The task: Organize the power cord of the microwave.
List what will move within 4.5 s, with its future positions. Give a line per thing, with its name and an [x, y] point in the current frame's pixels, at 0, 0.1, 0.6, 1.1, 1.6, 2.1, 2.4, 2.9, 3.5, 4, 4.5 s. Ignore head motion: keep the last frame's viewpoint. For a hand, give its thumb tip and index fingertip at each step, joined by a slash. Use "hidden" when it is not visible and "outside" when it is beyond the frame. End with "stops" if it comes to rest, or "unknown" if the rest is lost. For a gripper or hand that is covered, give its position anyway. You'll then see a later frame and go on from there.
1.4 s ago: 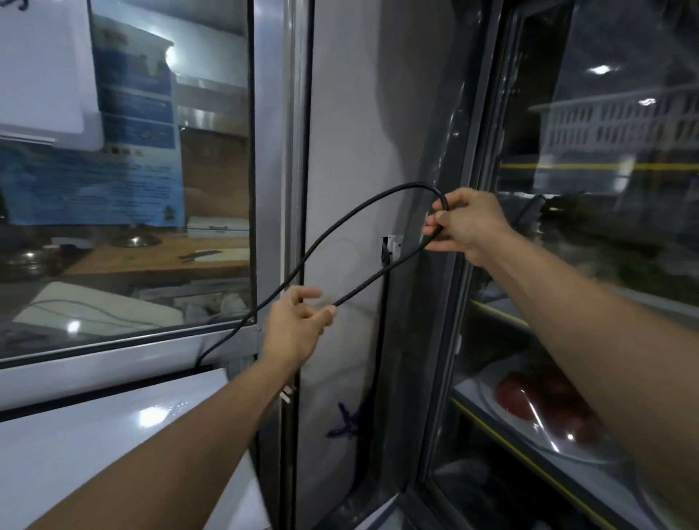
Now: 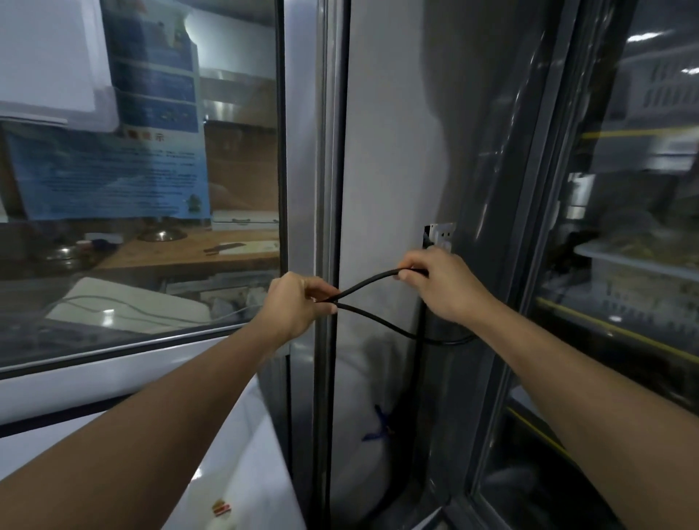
black power cord: [377, 278] [374, 285] [360, 309] [318, 329] [307, 340] [312, 351] [323, 344] [312, 348] [295, 369] [289, 380] [279, 387]
left hand: [336, 306]/[339, 295] [324, 317]/[328, 306] [295, 330]/[299, 322] [293, 332]/[295, 325] [296, 335]/[296, 331] [299, 334]/[301, 331] [280, 340]/[278, 328] [248, 367]/[251, 346] [247, 361]/[250, 341] [237, 370]/[242, 354] [226, 375]/[233, 358]
right hand: [398, 269]/[394, 272] [404, 273]/[401, 278] [391, 315]/[399, 271] [306, 350]/[338, 316] [308, 349]/[324, 339] [311, 358]/[302, 360] [322, 353]/[317, 356] [317, 363]/[316, 369] [283, 405]/[281, 409] [294, 431]/[293, 431] [279, 446]/[268, 438]

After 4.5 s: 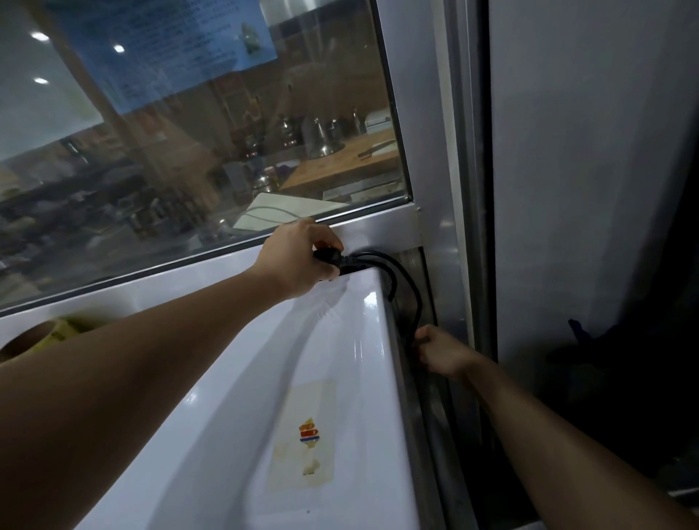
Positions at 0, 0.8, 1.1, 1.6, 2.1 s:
black power cord: [413, 286] [423, 287] [422, 280] [409, 267] [412, 270]
left hand: [335, 270]/[342, 250] [329, 273]/[337, 251] [324, 266]/[331, 246] [315, 266]/[326, 251] [323, 285]/[325, 265]
right hand: [424, 353]/[410, 342] [427, 359]/[432, 325] [429, 331]/[439, 294] [417, 300]/[424, 269] [421, 301]/[431, 273]

